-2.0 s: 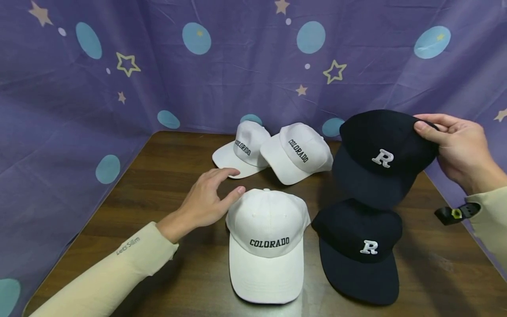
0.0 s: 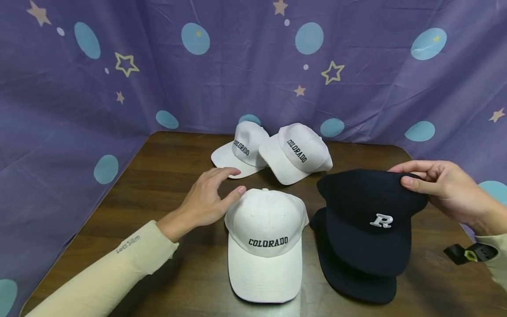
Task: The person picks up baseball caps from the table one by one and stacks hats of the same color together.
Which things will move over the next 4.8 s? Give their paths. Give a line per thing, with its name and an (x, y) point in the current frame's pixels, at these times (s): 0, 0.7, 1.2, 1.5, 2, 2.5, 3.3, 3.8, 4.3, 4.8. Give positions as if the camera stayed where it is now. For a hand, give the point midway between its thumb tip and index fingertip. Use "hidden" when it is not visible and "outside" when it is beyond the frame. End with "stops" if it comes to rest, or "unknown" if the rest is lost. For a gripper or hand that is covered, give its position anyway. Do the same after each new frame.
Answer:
black cap with white R: (371, 218) (371, 239) (369, 241) (369, 243) (368, 251) (368, 250) (355, 234) stops
left hand: (236, 181) (236, 180) (238, 180) (238, 180) (239, 181) (239, 181) (239, 181) (240, 182) (240, 179) (243, 168)
right hand: (390, 176) (391, 195) (381, 201) (381, 204) (388, 220) (377, 217) (369, 203) (371, 201) (379, 191) (383, 192)

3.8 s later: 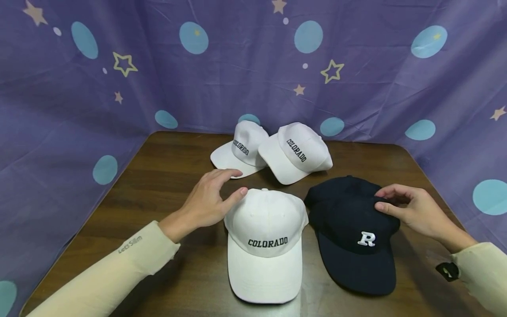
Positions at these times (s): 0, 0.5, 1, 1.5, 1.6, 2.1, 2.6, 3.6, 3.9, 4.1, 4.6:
white Colorado cap: (242, 149) (242, 149) (242, 149) (242, 149) (242, 149) (242, 149) (242, 149) (247, 158) (240, 164) (236, 165) (230, 170)
left hand: (239, 182) (239, 179) (242, 168) (242, 156) (243, 153) (242, 142) (246, 138) (241, 148) (235, 150) (230, 147) (217, 149)
right hand: (371, 201) (379, 191) (384, 191) (388, 191) (389, 190) (387, 189) (379, 190) stops

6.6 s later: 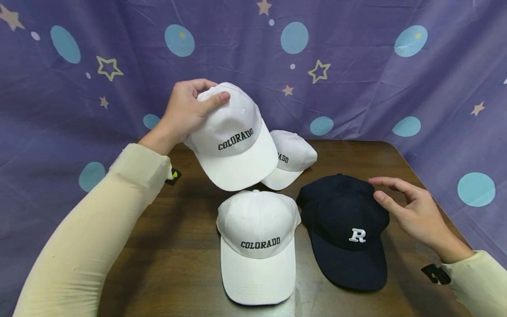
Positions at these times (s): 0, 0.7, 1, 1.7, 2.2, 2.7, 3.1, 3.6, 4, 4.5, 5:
white Colorado cap: (231, 138) (245, 162) (249, 175) (256, 203) (257, 212) (257, 227) (256, 238) (260, 248) (261, 252) (260, 252) (258, 249)
left hand: (221, 96) (243, 114) (252, 129) (266, 158) (269, 171) (271, 187) (271, 200) (264, 201) (260, 202) (255, 202) (253, 199)
right hand: (368, 188) (369, 188) (368, 188) (367, 190) (367, 189) (365, 189) (364, 190) (362, 191) (361, 192) stops

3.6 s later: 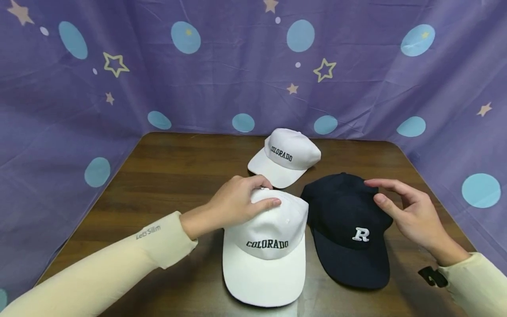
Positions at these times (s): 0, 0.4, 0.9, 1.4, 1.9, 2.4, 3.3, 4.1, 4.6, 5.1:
left hand: (269, 199) (264, 200) (260, 200) (257, 197) (259, 194) (261, 190) (265, 155) (283, 141) (287, 148) (272, 150)
right hand: (367, 190) (366, 191) (364, 192) (362, 192) (365, 190) (367, 190) (371, 191) (373, 189) (381, 188) (382, 188)

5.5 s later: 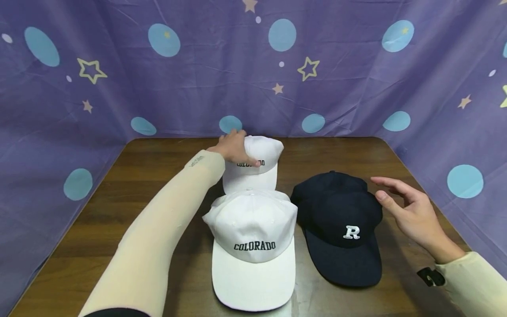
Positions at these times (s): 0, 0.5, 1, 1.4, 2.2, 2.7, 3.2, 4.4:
white Colorado cap: (252, 163) (251, 154) (249, 136) (249, 137) (250, 160) (253, 184) (255, 205) (256, 242)
left hand: (248, 149) (244, 139) (238, 121) (239, 119) (248, 137) (256, 160) (260, 179) (261, 220)

